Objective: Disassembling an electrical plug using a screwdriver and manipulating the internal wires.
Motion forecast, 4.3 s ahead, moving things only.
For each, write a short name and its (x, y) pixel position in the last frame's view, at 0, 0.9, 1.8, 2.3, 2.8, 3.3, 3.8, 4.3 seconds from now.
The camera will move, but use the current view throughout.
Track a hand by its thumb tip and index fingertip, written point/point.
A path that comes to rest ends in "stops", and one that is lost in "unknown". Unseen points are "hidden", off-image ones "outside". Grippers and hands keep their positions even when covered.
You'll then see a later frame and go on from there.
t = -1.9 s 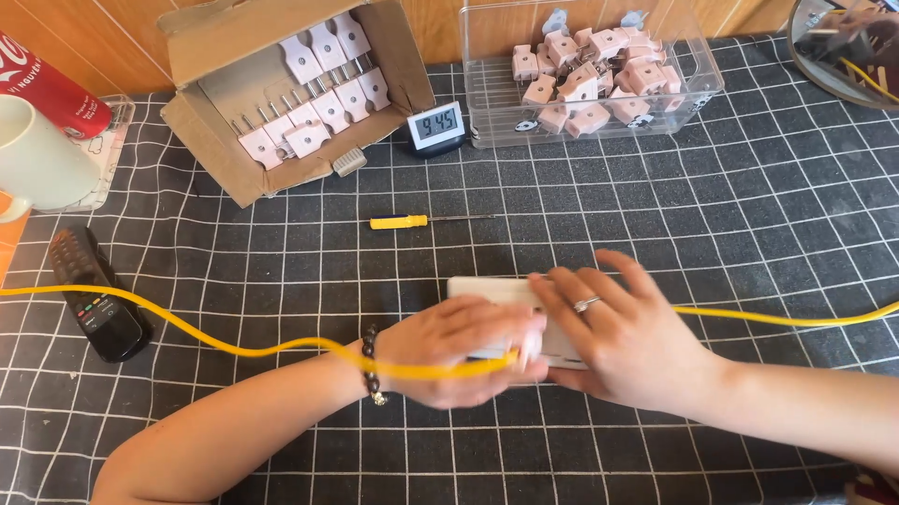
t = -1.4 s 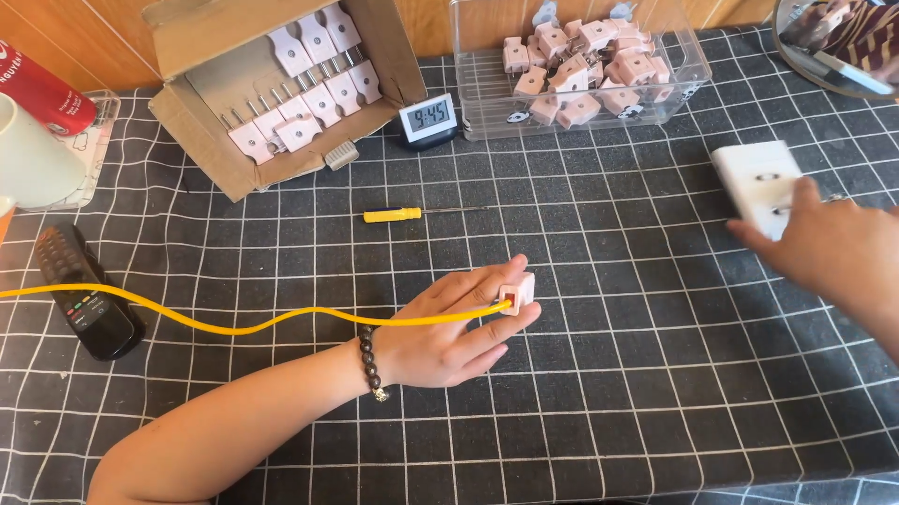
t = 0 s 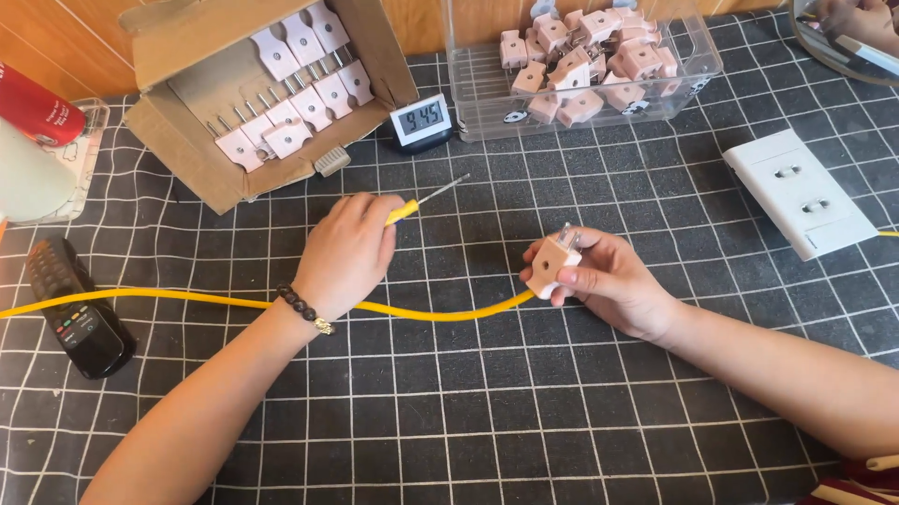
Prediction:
yellow screwdriver: (413, 206) (453, 276) (458, 265) (452, 269) (450, 269) (451, 265) (450, 269) (450, 274)
pink plug casing half: (552, 267) (544, 252) (554, 249) (552, 256) (552, 254) (554, 249) (552, 256) (553, 256)
left hand: (388, 231)/(398, 205) (447, 282)/(470, 265) (442, 270)/(460, 247) (429, 256)/(450, 248) (453, 271)/(459, 241) (442, 271)/(459, 239) (440, 261)/(455, 236) (433, 265)/(451, 241)
right hand: (557, 273)/(533, 248) (555, 255)/(528, 222) (555, 252)/(548, 225) (551, 260)/(547, 231) (548, 257)/(548, 230) (552, 254)/(558, 229) (547, 262)/(553, 233) (548, 263)/(554, 232)

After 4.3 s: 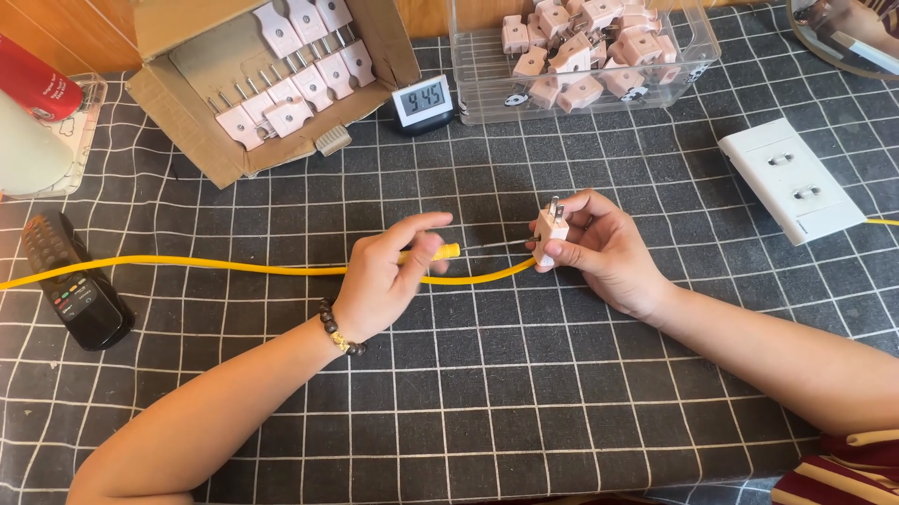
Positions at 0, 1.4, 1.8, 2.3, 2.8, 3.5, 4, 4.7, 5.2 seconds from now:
yellow screwdriver: (449, 251) (452, 246) (451, 247) (454, 255) (468, 303) (468, 314) stops
pink plug casing half: (549, 238) (549, 235) (549, 237) (554, 244) (554, 247) (611, 213) (607, 183) (644, 179) (644, 179)
pink plug casing half: hidden hidden hidden (563, 256) (561, 259) hidden hidden (624, 170) (624, 170)
left hand: (432, 244)/(450, 222) (448, 251)/(461, 230) (447, 254)/(458, 232) (458, 264)/(456, 247) (471, 309)/(471, 287) (469, 311)/(477, 298) (466, 312)/(476, 298) stops
right hand: (544, 244)/(551, 215) (544, 241)/(555, 215) (543, 243)/(551, 215) (552, 227)/(548, 225) (554, 225)/(529, 227) (568, 210)/(561, 202) (582, 196)/(604, 171) (537, 275)/(507, 234) (557, 226)/(528, 216)

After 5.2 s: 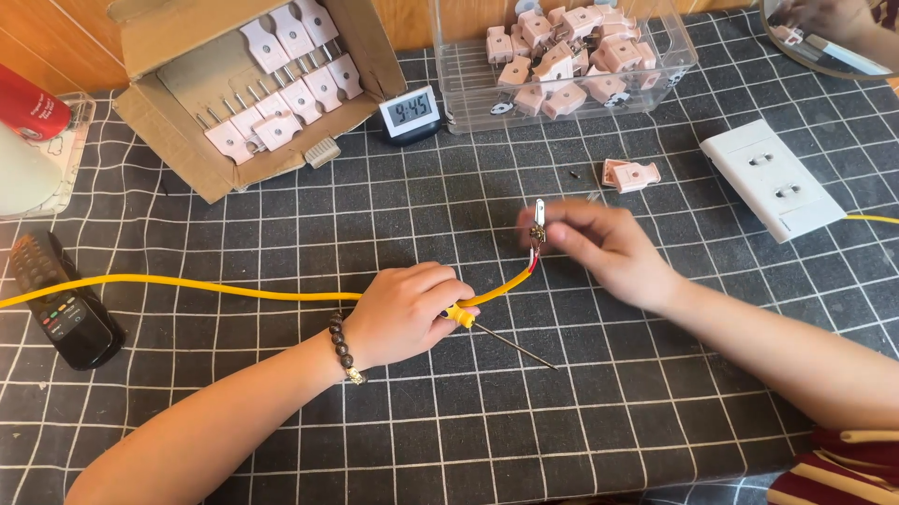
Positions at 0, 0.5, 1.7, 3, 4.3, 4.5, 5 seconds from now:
yellow screwdriver: (464, 318) (467, 293) (447, 260) (448, 259) (456, 304) stops
left hand: (456, 318)/(466, 303) (470, 302)/(478, 271) (436, 266)/(452, 253) (433, 262)/(453, 251) (459, 297)/(462, 281) (452, 295)/(461, 282) (452, 292)/(462, 280)
right hand: (547, 229)/(519, 219) (530, 247)/(528, 212) (546, 232)/(546, 229) (542, 238)/(547, 232) (544, 231)/(545, 228) (551, 218)/(551, 214) (540, 231)/(536, 179)

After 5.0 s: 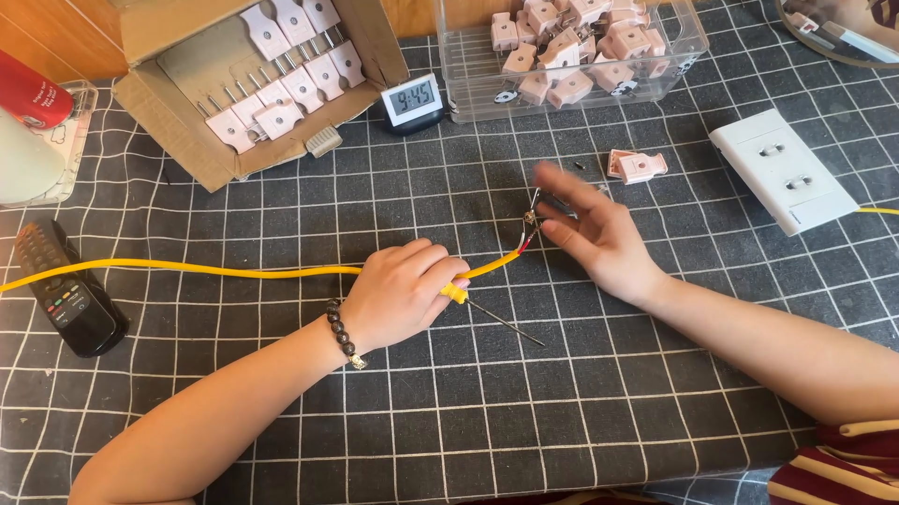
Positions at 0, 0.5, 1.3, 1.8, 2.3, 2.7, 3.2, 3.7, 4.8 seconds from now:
yellow electrical cable: (267, 274) (266, 272) (264, 277) (268, 271) (266, 274) (267, 276) (270, 274) (264, 273) (254, 260)
yellow screwdriver: (457, 295) (458, 300) (445, 246) (454, 258) (449, 249) (448, 250) (450, 251) (444, 251) (441, 259)
metal plug prong: (531, 213) (539, 242) (548, 227) (547, 224) (547, 226) stops
left hand: (453, 285)/(462, 273) (458, 291)/(465, 278) (434, 252)/(451, 239) (446, 272)/(464, 245) (432, 258)/(455, 248) (428, 256)/(453, 252) (431, 262)/(455, 254) (428, 251)/(446, 237) (433, 252)/(439, 236)
right hand: (542, 224)/(538, 172) (543, 237)/(531, 224) (550, 221)/(542, 221) stops

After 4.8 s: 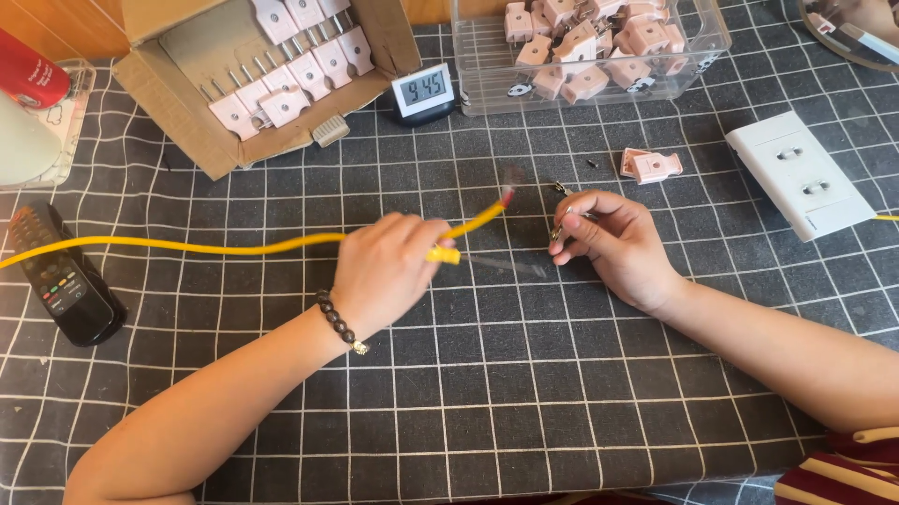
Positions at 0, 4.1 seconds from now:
yellow electrical cable: (256, 251) (236, 234)
yellow screwdriver: (448, 255) (486, 228)

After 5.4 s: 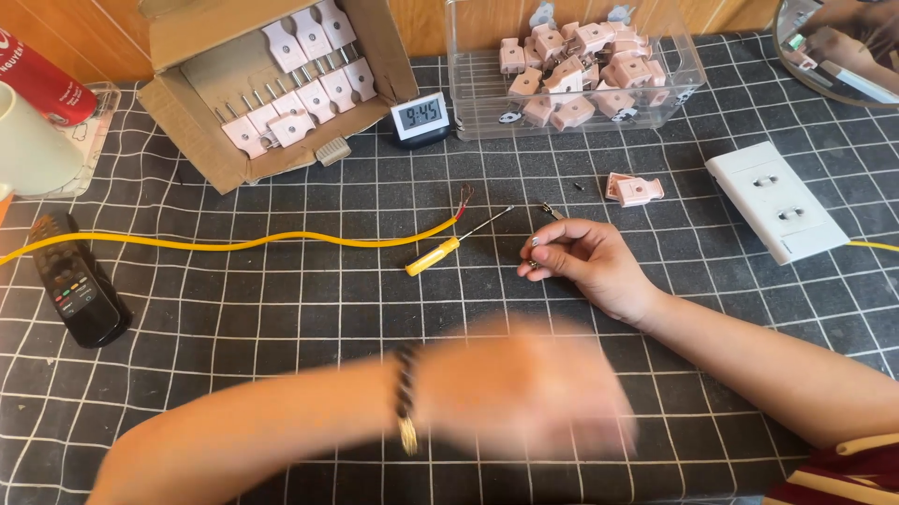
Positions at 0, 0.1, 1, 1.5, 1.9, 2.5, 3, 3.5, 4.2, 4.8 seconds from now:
yellow screwdriver: (449, 245) (449, 245) (449, 245) (449, 245) (449, 245) (449, 245) (450, 226) (474, 246) (479, 243) (485, 242)
pink plug casing half: (639, 191) (639, 191) (635, 189) (578, 227) (540, 303) (537, 291) (565, 239) (578, 223) stops
metal plug prong: (534, 255) (527, 256) (519, 294) (522, 288) (530, 306) (528, 288) (561, 230) (572, 213) (568, 216) (565, 217)
left hand: (597, 440)/(621, 440) (527, 284)/(544, 276) (501, 291)/(504, 286) (498, 283)/(506, 280) (506, 300)/(516, 306) (497, 276)/(507, 276) (437, 245)/(451, 222) (482, 276)/(490, 251) (506, 279)/(507, 239) (512, 283)/(515, 248)
right hand: (539, 254)/(532, 247) (531, 269)/(522, 257) (633, 209)/(627, 171) (586, 219)/(548, 220) (530, 331)/(525, 336) (520, 299)/(526, 324) (549, 234)/(545, 257) (559, 218)/(554, 249) (553, 222)/(552, 249) (550, 219)/(553, 243)

